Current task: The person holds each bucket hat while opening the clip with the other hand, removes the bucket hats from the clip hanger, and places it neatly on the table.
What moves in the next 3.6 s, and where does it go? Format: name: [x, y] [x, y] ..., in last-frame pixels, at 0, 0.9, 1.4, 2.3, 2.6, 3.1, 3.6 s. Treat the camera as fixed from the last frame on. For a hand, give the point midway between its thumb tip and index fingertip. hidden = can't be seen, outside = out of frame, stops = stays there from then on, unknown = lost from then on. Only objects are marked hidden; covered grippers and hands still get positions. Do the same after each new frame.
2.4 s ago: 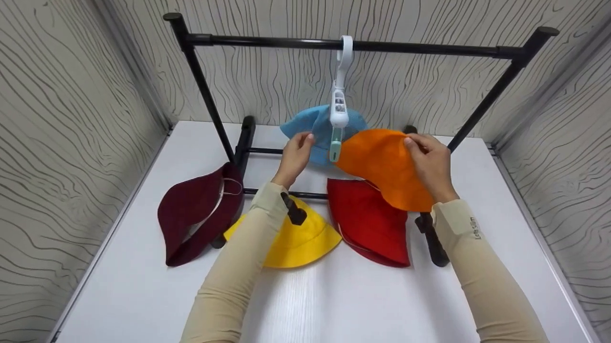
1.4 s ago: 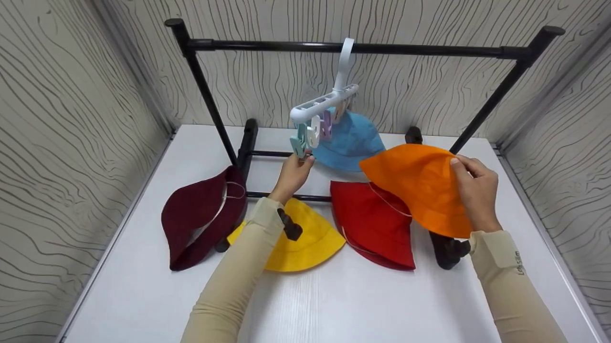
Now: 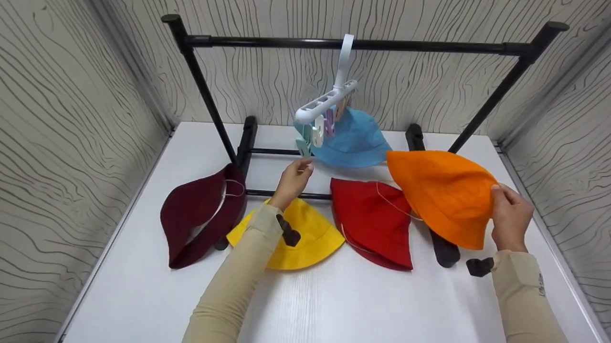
orange bucket hat: [447, 193] [450, 211] [448, 218] [447, 223] [448, 224] [448, 213] [448, 213]
left hand: [319, 172] [317, 178] [315, 180] [312, 185] [310, 186] [308, 183] [305, 169]
right hand: [498, 192] [504, 225] [500, 240] [498, 246] [503, 238] [493, 218] [467, 189]

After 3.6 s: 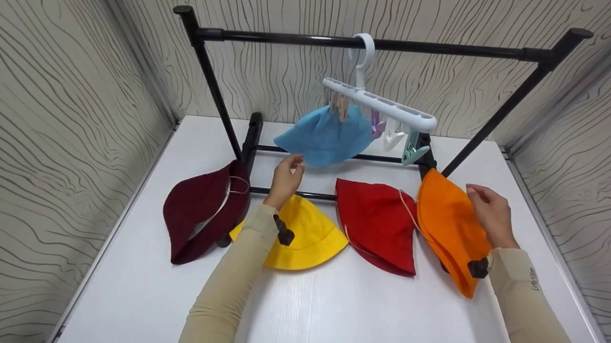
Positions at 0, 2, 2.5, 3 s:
left hand: [311, 168] [321, 123] [327, 119] [333, 119]

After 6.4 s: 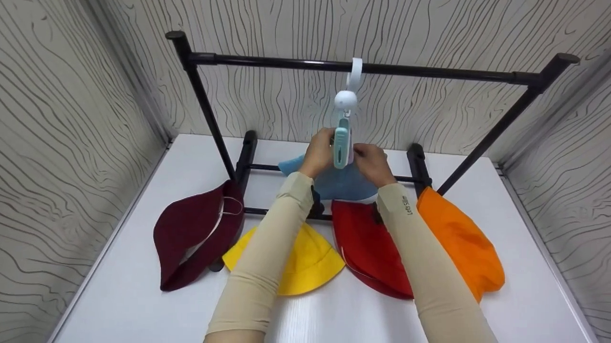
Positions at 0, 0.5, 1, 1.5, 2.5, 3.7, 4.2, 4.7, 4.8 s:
light blue bucket hat: [342, 178] [339, 179] [340, 179] [339, 180] [343, 177] [359, 176] [376, 175] [386, 179] [396, 180]
white clip hanger: [346, 107] [357, 109] [359, 109] [359, 109] [364, 121] [352, 130] stops
left hand: [351, 147] [349, 142] [348, 143] [347, 142] [343, 139] [331, 156] [329, 166] [330, 178] [328, 181]
right hand: [354, 160] [355, 153] [354, 158] [352, 163] [359, 163] [388, 161] [403, 156] [422, 158] [428, 159]

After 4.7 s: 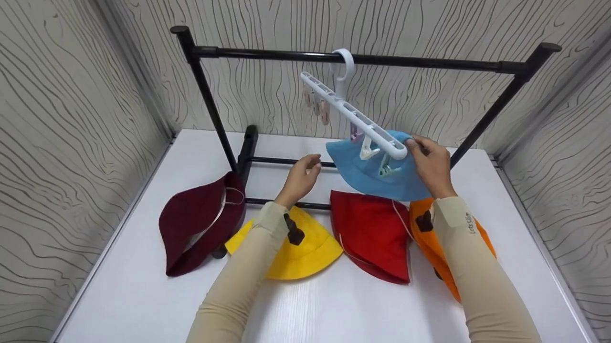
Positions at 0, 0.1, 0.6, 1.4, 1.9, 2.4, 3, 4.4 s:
light blue bucket hat: [382, 168] [391, 169] [414, 175] [448, 186] [477, 189] [484, 197] [492, 207] hidden
left hand: [328, 168] [326, 170] [327, 182] [313, 191] [314, 205] [316, 213] [314, 219] [306, 222]
right hand: [416, 147] [422, 147] [446, 155] [497, 174] [531, 187] unknown

